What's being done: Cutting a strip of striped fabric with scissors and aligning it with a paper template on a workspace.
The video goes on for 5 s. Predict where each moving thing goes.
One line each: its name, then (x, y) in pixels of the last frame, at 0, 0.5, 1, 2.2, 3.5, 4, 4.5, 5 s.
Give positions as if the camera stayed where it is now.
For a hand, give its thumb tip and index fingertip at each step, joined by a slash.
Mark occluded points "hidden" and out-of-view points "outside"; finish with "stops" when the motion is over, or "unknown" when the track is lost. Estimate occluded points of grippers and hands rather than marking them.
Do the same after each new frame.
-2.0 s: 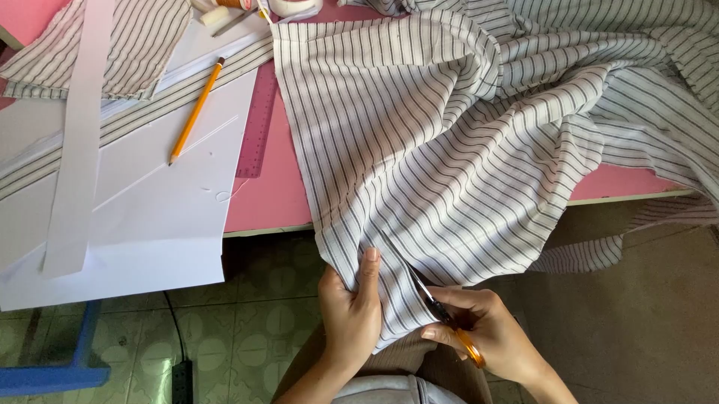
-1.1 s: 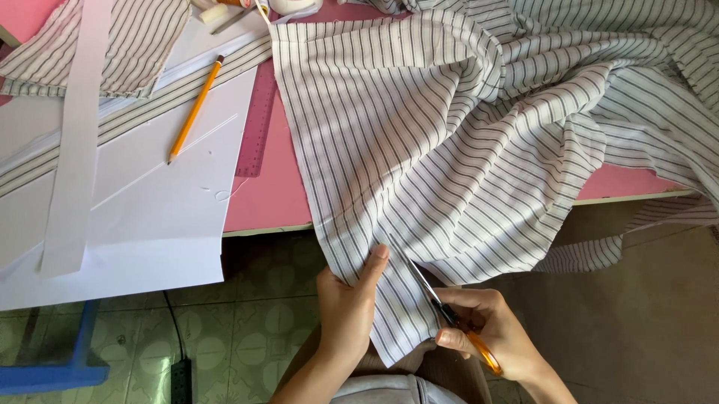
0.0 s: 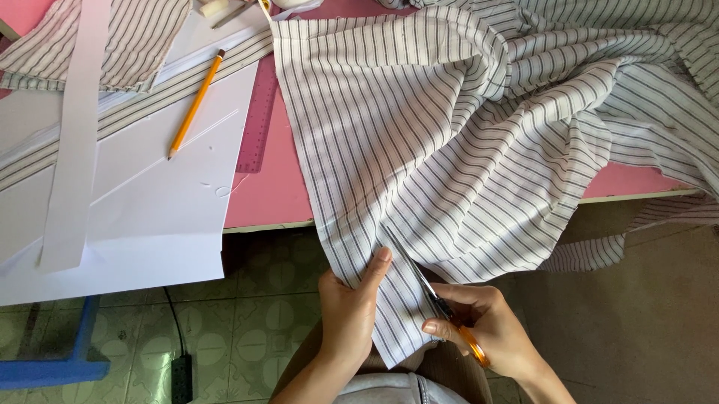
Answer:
left hand: (386, 255)/(384, 253) (385, 254)/(382, 243) (387, 256)/(381, 244) (391, 260)/(386, 251) (396, 252)/(377, 241) stops

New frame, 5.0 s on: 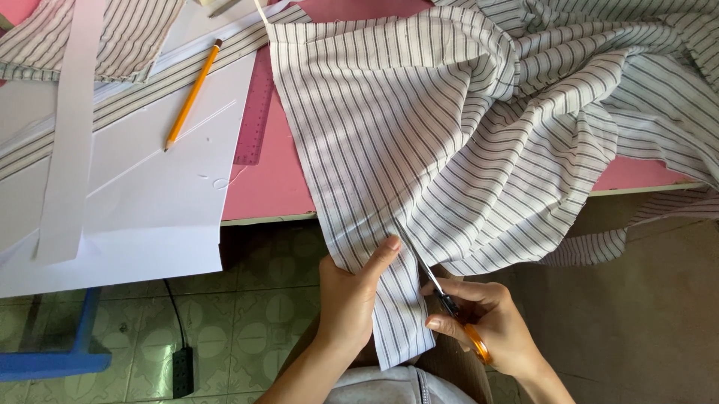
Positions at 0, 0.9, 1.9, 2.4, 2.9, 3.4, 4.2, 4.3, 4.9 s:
orange-handled scissors: (445, 299) (445, 298) (438, 292) stops
left hand: (396, 240)/(372, 233) (397, 239)/(366, 231) (398, 243)/(386, 229) (397, 244)/(386, 230) (401, 243)/(388, 232) (404, 246)/(393, 230) (404, 247)/(382, 231) (404, 248)/(384, 230) (403, 246)/(387, 235)
right hand: (426, 324)/(419, 296) (426, 326)/(421, 297) (424, 315)/(412, 286) (417, 315)/(411, 281) (419, 317)/(412, 282) (427, 319)/(413, 285) (420, 316)/(415, 283) (420, 316)/(416, 283) (415, 314)/(411, 287)

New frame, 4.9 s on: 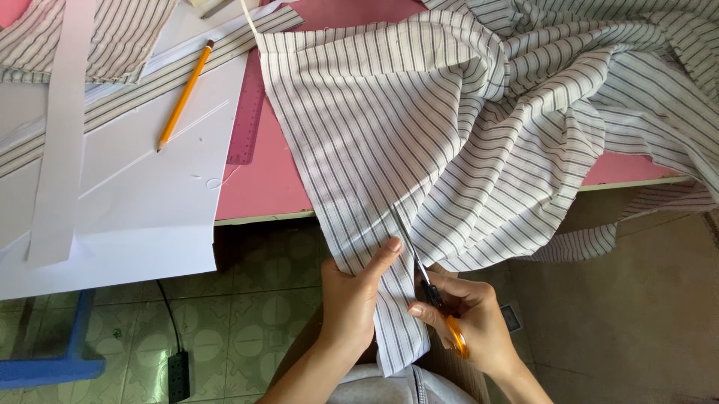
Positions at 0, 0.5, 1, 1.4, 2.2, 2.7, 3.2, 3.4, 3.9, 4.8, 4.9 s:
orange-handled scissors: (430, 290) (432, 291) (458, 304) (445, 297) (435, 287) stops
left hand: (397, 242)/(381, 232) (399, 244)/(383, 233) (401, 230)/(375, 209) (393, 232)/(379, 221) (397, 235)/(383, 213) (394, 234)/(385, 220) stops
right hand: (409, 309)/(406, 283) (410, 312)/(411, 302) (452, 330)/(434, 303) (438, 323)/(421, 299) (428, 308)/(409, 281) (424, 308)/(411, 282) (419, 311)/(410, 283) (420, 311)/(411, 284) (422, 311)/(412, 281) (420, 314)/(411, 288) (419, 314)/(411, 288)

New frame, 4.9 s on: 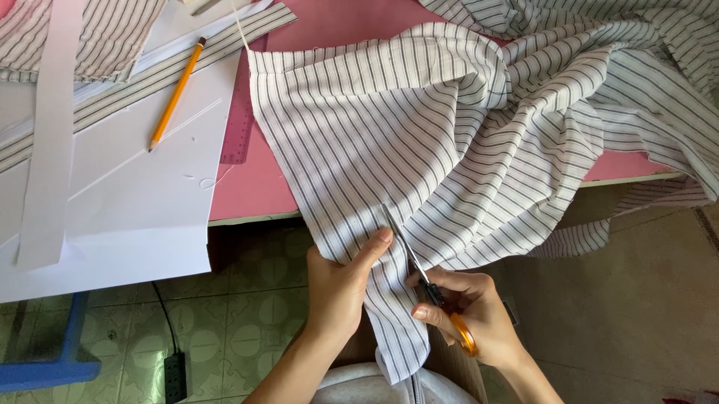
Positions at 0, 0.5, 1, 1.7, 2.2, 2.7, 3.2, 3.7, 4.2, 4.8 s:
right hand: (415, 313)/(407, 287) (413, 316)/(408, 294) (412, 321)/(407, 300) (411, 321)/(409, 303) (424, 323)/(416, 300) (414, 305)/(407, 296) (409, 301)/(403, 283) (409, 302)/(403, 287) (408, 303)/(406, 298) (409, 306)/(402, 286)

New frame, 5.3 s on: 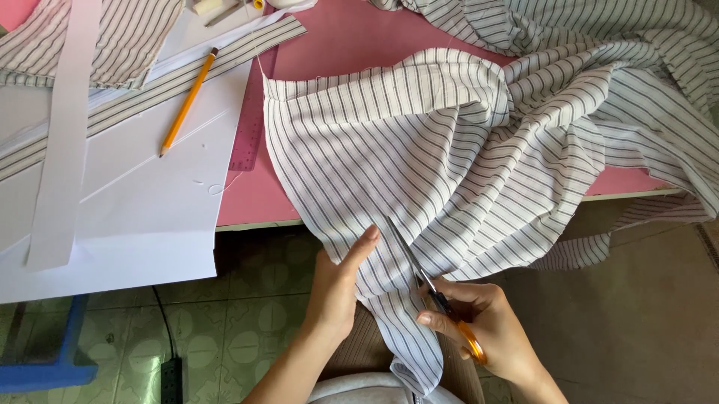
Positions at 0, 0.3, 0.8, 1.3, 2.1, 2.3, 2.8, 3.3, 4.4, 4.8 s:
orange-handled scissors: (438, 297) (434, 302) (423, 282) (417, 278) (415, 280) (415, 281) (419, 281) (415, 272) (402, 262) (402, 263)
left hand: (375, 233)/(357, 205) (376, 224)/(367, 217) (372, 234)/(361, 219) (373, 234)/(364, 224) (370, 235)/(360, 226) (370, 235)/(362, 233) (340, 217)/(332, 200) (359, 223)/(343, 204) stops
right hand: (418, 319)/(410, 299) (421, 325)/(414, 308) (410, 304)/(409, 301) (402, 299)/(409, 303) (401, 301)/(398, 290) (399, 303)/(397, 283) (403, 302)/(396, 282) (402, 294)/(393, 279) (385, 282)/(383, 272) (384, 284)/(382, 274)

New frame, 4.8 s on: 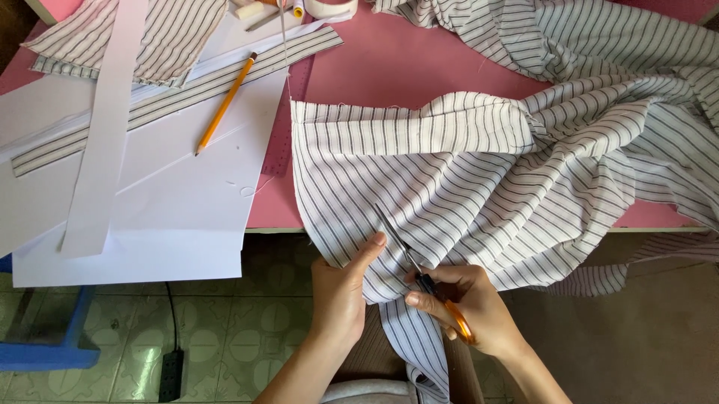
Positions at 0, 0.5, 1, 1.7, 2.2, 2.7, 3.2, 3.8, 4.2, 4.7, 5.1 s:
orange-handled scissors: (425, 281) (425, 281) (448, 290) (440, 291) (424, 281) stops
large white striped fabric: (501, 195) (503, 197) (507, 197) (515, 206) stops
right hand: (407, 301)/(403, 289) (404, 301)/(403, 292) (433, 317)/(421, 294) (431, 313)/(416, 302) (412, 304)/(398, 293) (407, 302)/(411, 305) (406, 302)/(397, 290) (403, 302)/(404, 300) (406, 301)/(419, 311) (401, 300)/(426, 313) (400, 298)/(403, 300)

